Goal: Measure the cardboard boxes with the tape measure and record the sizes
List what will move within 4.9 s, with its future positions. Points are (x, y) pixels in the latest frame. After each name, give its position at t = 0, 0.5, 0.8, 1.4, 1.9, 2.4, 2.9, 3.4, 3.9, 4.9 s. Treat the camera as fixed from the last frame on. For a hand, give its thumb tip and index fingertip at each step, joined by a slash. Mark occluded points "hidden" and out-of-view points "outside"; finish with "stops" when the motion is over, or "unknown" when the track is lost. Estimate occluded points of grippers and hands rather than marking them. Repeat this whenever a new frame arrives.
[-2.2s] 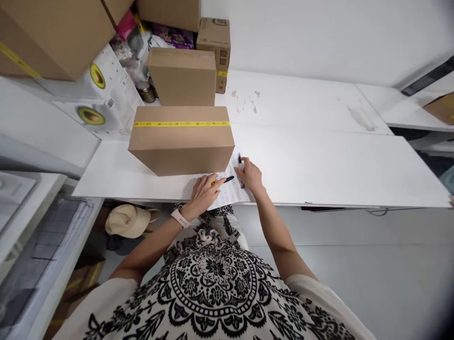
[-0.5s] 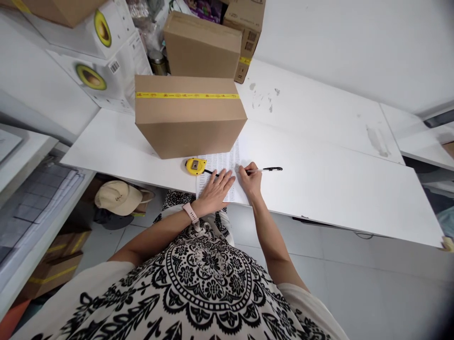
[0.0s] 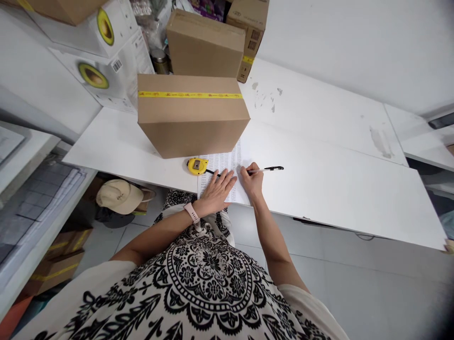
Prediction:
black and clear pen: (265, 169) (265, 170) (265, 168) (269, 167) (267, 168) (267, 169) (268, 169) (269, 168) (267, 168) (243, 175)
right hand: (242, 167)/(248, 174) (243, 166)/(248, 174) (243, 167)/(248, 174) (244, 167)/(250, 173) (244, 167)/(249, 174) (245, 166)/(250, 174) (245, 166)/(250, 174) (246, 166)/(250, 173) (246, 166)/(250, 173) (253, 164)/(257, 153)

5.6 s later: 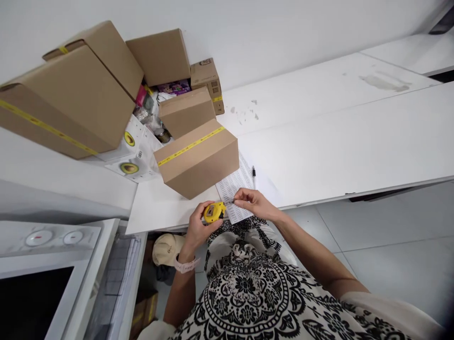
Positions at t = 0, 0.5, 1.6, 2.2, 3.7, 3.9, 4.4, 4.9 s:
cardboard box with yellow tape: (198, 159) (198, 159) (198, 159) (198, 159) (198, 159) (198, 159) (198, 159) (208, 179)
yellow tape measure: (214, 212) (164, 207) (165, 194) (161, 197) (162, 192) (176, 192) (190, 211) (158, 245)
left hand: (220, 219)/(214, 204) (173, 209)/(162, 195) (168, 185)/(175, 194) (163, 186)/(172, 193) (166, 188)/(173, 186) (183, 194)/(188, 190) (193, 205)/(201, 202) (142, 244)/(160, 225)
right hand: (235, 201)/(237, 202) (241, 152)/(242, 153) (247, 150)/(250, 150) (245, 151)/(246, 150) (246, 151)/(246, 150) (247, 151)/(248, 153) (246, 141)/(247, 138) (218, 201)/(209, 188)

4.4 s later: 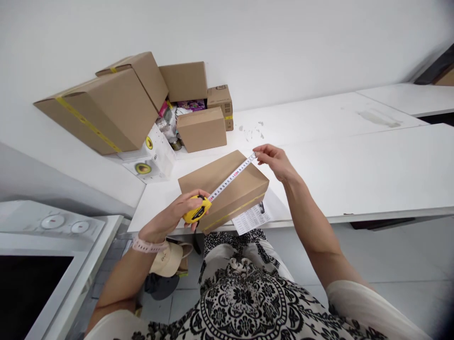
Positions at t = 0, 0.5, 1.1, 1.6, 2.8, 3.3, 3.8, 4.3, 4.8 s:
cardboard box with yellow tape: (223, 190) (214, 184) (211, 185) (209, 184) (209, 184) (209, 184) (213, 183) (216, 189) (216, 191)
yellow tape measure: (197, 210) (167, 233) (214, 221) (236, 217) (232, 219) (213, 219) (169, 220) (165, 218) (226, 232)
left hand: (204, 201)/(209, 201) (158, 227)/(171, 216) (209, 205)/(217, 208) (233, 199)/(235, 205) (227, 201)/(230, 201) (204, 208)/(210, 207) (158, 215)/(165, 209) (154, 215)/(158, 202) (222, 213)/(229, 218)
right hand: (253, 153)/(253, 151) (222, 205)/(215, 191) (230, 153)/(222, 144) (218, 154)/(218, 159) (220, 154)/(220, 158) (239, 140)/(236, 143) (255, 196)/(250, 187) (254, 178)/(255, 169) (231, 160)/(221, 154)

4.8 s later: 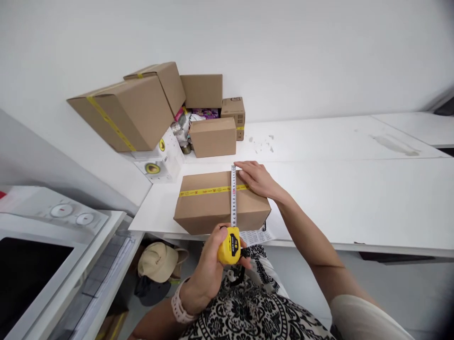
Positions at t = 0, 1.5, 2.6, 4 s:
cardboard box with yellow tape: (221, 201) (221, 201) (221, 201) (217, 152)
yellow tape measure: (230, 246) (243, 248) (192, 185) (213, 139)
left hand: (229, 226)/(234, 231) (245, 228)/(247, 221) (210, 195)/(200, 168) (184, 146)/(190, 146)
right hand: (241, 171)/(232, 164) (239, 170)/(234, 169) (262, 212)/(258, 206) (254, 143)/(244, 139)

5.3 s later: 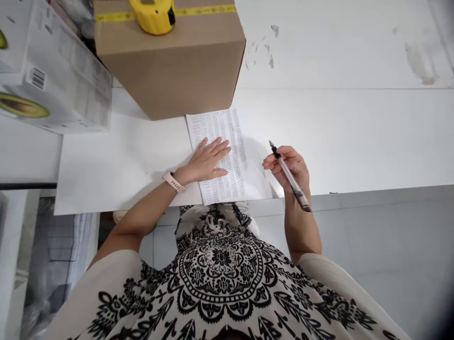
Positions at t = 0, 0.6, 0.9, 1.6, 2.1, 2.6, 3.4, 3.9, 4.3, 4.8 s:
black and clear pen: (289, 176) (279, 155) (275, 158) (271, 166) stops
left hand: (229, 172)/(233, 151) (237, 161)/(244, 142) (239, 161)/(244, 143) (238, 161)/(245, 143) (238, 160)/(243, 142) stops
right hand: (275, 157)/(269, 153) (249, 153)/(251, 159) (246, 156)/(253, 155) (245, 158)/(253, 162) (245, 159)/(253, 163) (247, 158)/(253, 161) (244, 159)/(251, 163) stops

